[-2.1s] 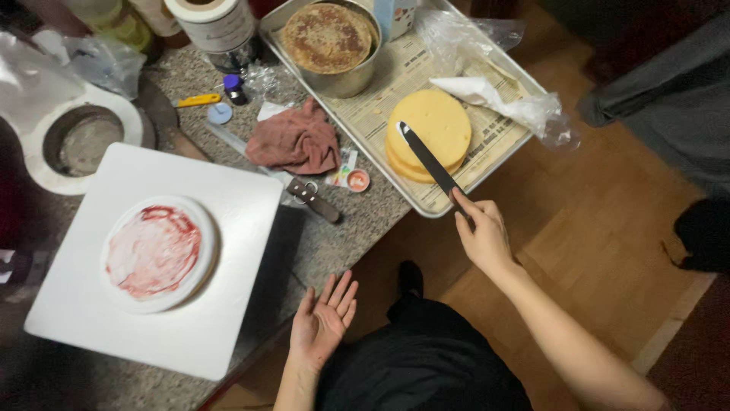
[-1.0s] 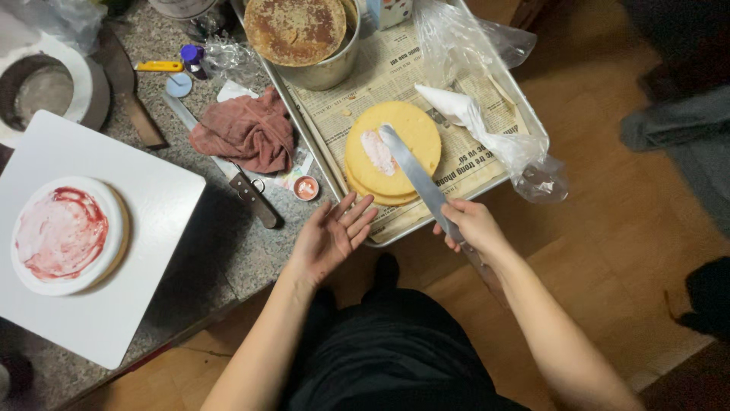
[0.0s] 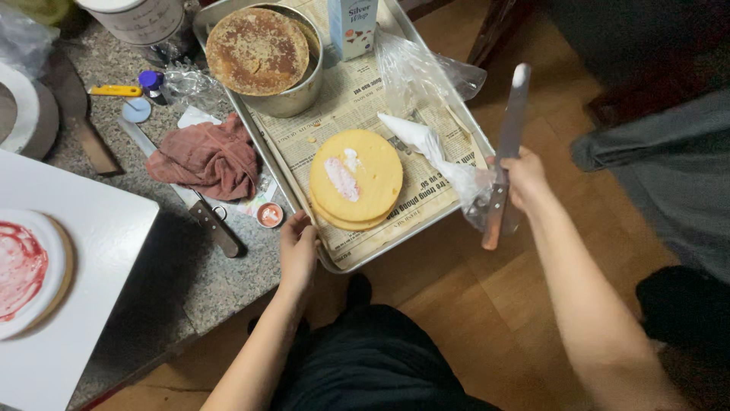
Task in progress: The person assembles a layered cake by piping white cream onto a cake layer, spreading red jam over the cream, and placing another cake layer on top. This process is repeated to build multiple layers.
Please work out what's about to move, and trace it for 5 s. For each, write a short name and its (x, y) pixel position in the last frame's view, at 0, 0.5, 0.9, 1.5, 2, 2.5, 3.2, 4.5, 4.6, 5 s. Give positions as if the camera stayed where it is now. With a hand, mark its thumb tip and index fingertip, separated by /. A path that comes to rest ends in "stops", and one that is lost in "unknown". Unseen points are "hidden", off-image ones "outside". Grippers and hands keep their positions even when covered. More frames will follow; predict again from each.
long icing spatula with wooden handle: (506, 158) (472, 172) (478, 163) (478, 163) (478, 163) (478, 163) (478, 163) hidden hidden hidden
round yellow sponge cake layer: (356, 174) (356, 174) (351, 178) (353, 175) (365, 173) (357, 155) (216, 180) outside outside (6, 286)
left hand: (312, 227)/(306, 212) (316, 216)/(313, 206) (327, 202)/(307, 194) (333, 183)/(314, 172) (336, 167)/(338, 170) (330, 168)/(338, 165) (287, 202)/(270, 179) outside outside outside/(6, 229)
right hand: (501, 158)/(495, 150) (470, 179)/(471, 160) (436, 175)/(426, 160) (368, 228)/(386, 184) (363, 224)/(376, 198) (386, 171)/(386, 148) (256, 141)/(252, 97) outside (7, 301)/(36, 255) (46, 312)/(84, 279)

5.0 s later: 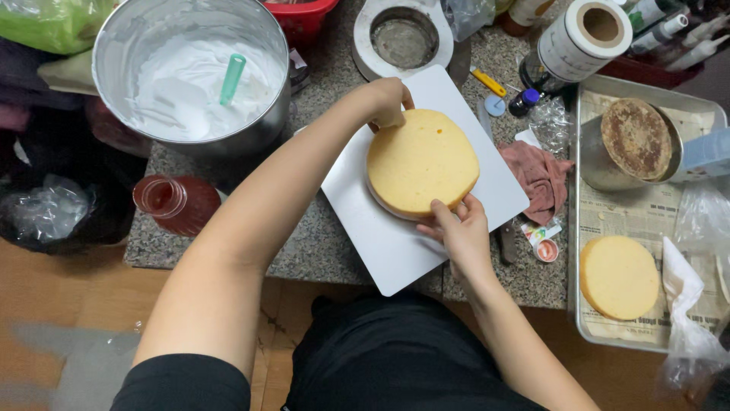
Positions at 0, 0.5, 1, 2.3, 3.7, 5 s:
plastic piping bag of white cream: (683, 314) (683, 314) (683, 314) (683, 314) (683, 314) (728, 289)
left hand: (398, 123)/(409, 116) (383, 107)/(381, 86) (356, 200)/(347, 169) (371, 251)/(365, 216) (459, 173)/(454, 130) (594, 292)/(613, 269)
right hand: (437, 201)/(447, 191) (466, 225)/(487, 203) (416, 229)/(416, 174) (418, 171)/(413, 129) (500, 177)/(513, 147) (660, 282)/(692, 282)

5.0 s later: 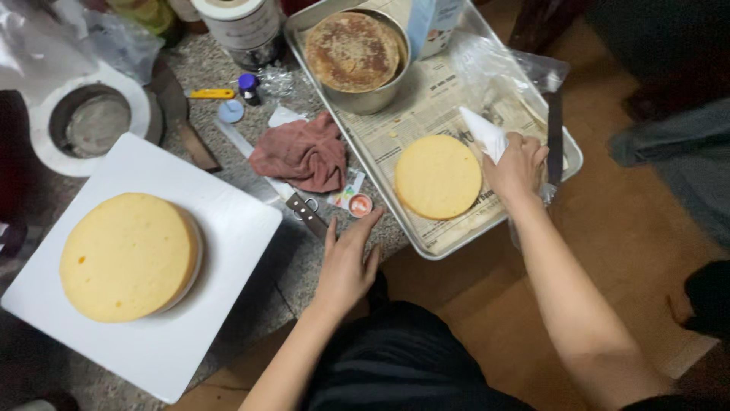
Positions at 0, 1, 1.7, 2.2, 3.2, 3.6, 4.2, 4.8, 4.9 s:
round yellow sponge cake layer: (128, 256) (128, 256) (128, 256) (128, 256) (139, 251) (139, 253) (147, 246) (144, 252) (141, 254)
plastic piping bag of white cream: (502, 148) (432, 198) (101, 343) outside (72, 222) (79, 225) (98, 219) (106, 218) (104, 219)
square white cake board: (143, 268) (143, 268) (143, 268) (143, 268) (156, 257) (158, 257) stops
left hand: (377, 246)/(378, 213) (445, 260)/(378, 179) (261, 329)/(197, 290) (212, 334)/(212, 333) (129, 385)/(158, 339) (83, 406)/(137, 338) (116, 410)/(135, 357) (107, 406)/(127, 353) (105, 406)/(122, 355)
right hand: (480, 162)/(505, 143) (401, 209)/(395, 168) (248, 172)/(226, 173) (70, 164)/(106, 205) (149, 115)/(171, 155) (159, 115)/(182, 158) (172, 116)/(191, 158) stops

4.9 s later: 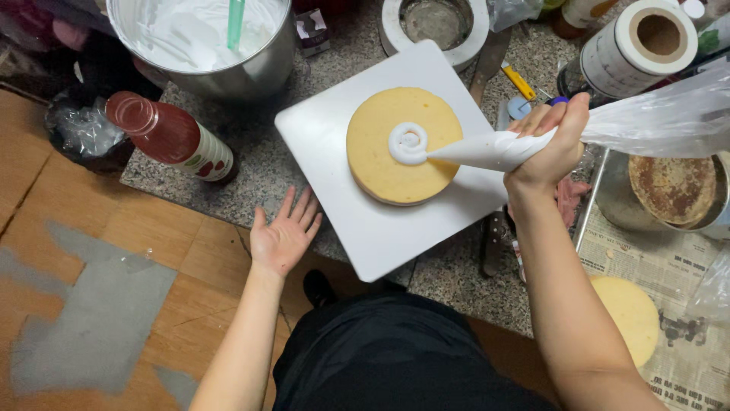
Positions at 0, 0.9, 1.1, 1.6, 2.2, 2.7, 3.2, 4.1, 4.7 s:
left hand: (257, 204)/(295, 184) (263, 205)/(304, 190) (263, 206)/(304, 190) (264, 206)/(305, 191) (265, 206)/(307, 189) (269, 204)/(310, 191) (269, 205)/(308, 189) (272, 200)/(318, 186) (276, 202)/(325, 191)
right hand: (588, 99)/(553, 136) (592, 101)/(556, 137) (591, 102)/(555, 138) (592, 103)/(556, 140) (589, 105)/(557, 142) (589, 105)/(555, 143) (589, 108)/(554, 145) (586, 111)/(553, 145) (584, 114)/(554, 150)

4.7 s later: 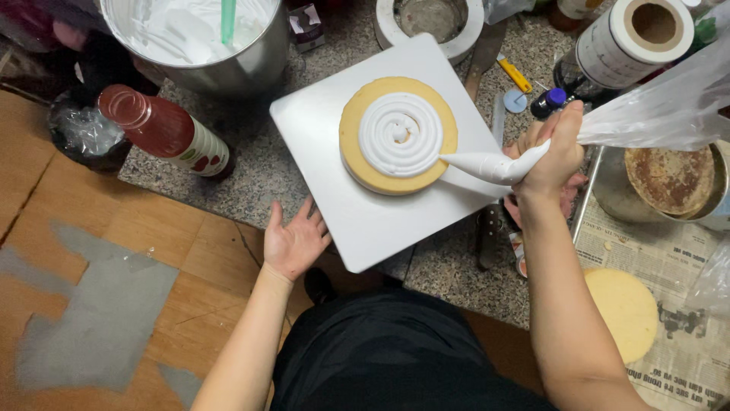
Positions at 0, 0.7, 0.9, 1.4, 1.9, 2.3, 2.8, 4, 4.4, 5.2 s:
round yellow sponge cake layer: (398, 134) (401, 135) (401, 135) (401, 135) (401, 135) (415, 132) (420, 131) (413, 127) stops
plastic piping bag of white cream: (554, 142) (601, 176) (602, 195) (609, 206) (580, 165) (574, 147) (582, 140) (584, 137) (586, 138) (579, 138)
square white cake board: (391, 150) (390, 151) (390, 151) (390, 151) (390, 151) (406, 145) (413, 144) (407, 140) stops
left hand: (273, 199)/(322, 187) (428, 173)/(408, 118) (637, 168)/(653, 110) (667, 229)/(689, 191) (359, 256)/(360, 244) (340, 229)/(341, 224) (275, 206)/(266, 197) (283, 204)/(290, 199) (269, 204)/(287, 199) (269, 211)/(286, 204)
right hand: (580, 105)/(550, 142) (646, 140)/(596, 95) (588, 159)/(599, 99) (578, 162)/(551, 123) (599, 143)/(545, 165) (585, 123)/(540, 156) (591, 114)/(550, 150) (591, 112)/(553, 149) (595, 112)/(555, 150) (577, 114)/(543, 149)

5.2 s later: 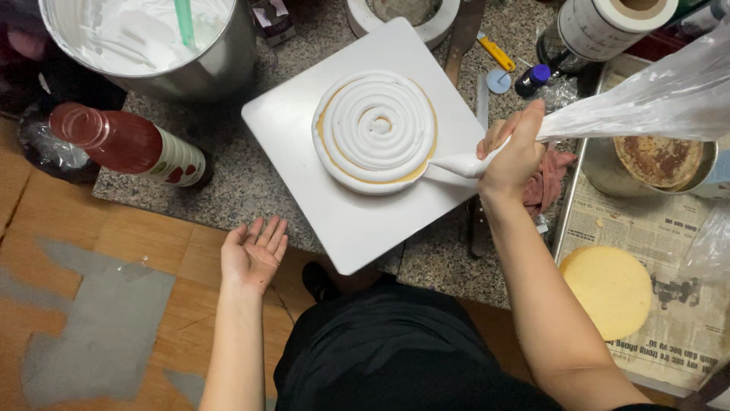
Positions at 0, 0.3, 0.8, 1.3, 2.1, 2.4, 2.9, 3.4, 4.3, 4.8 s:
round yellow sponge cake layer: (375, 130) (375, 132) (378, 129) (382, 137) (375, 139) (371, 146) (373, 143) stops
plastic piping bag of white cream: (547, 128) (548, 129) (554, 131) (608, 206) (615, 232) (594, 185) (510, 144) (516, 140) (521, 130) (522, 133)
square white cake board: (371, 144) (372, 145) (373, 144) (375, 151) (366, 152) (363, 160) (366, 157) (371, 147) stops
left hand: (244, 226)/(263, 216) (251, 225)/(273, 213) (276, 219)/(314, 209) (263, 197)/(303, 190) (312, 229)/(341, 221) (292, 236)/(324, 223) (296, 240)/(337, 231) (240, 222)/(282, 203) (249, 233)/(283, 213) (260, 228)/(300, 213)
right hand: (544, 103)/(513, 142) (543, 104)/(514, 144) (545, 107)/(516, 149) (589, 182)/(572, 174) (681, 228)/(602, 194) (606, 159)/(586, 133) (502, 129)/(461, 165) (512, 118)/(476, 163) (518, 106)/(484, 153) (514, 109)/(485, 154)

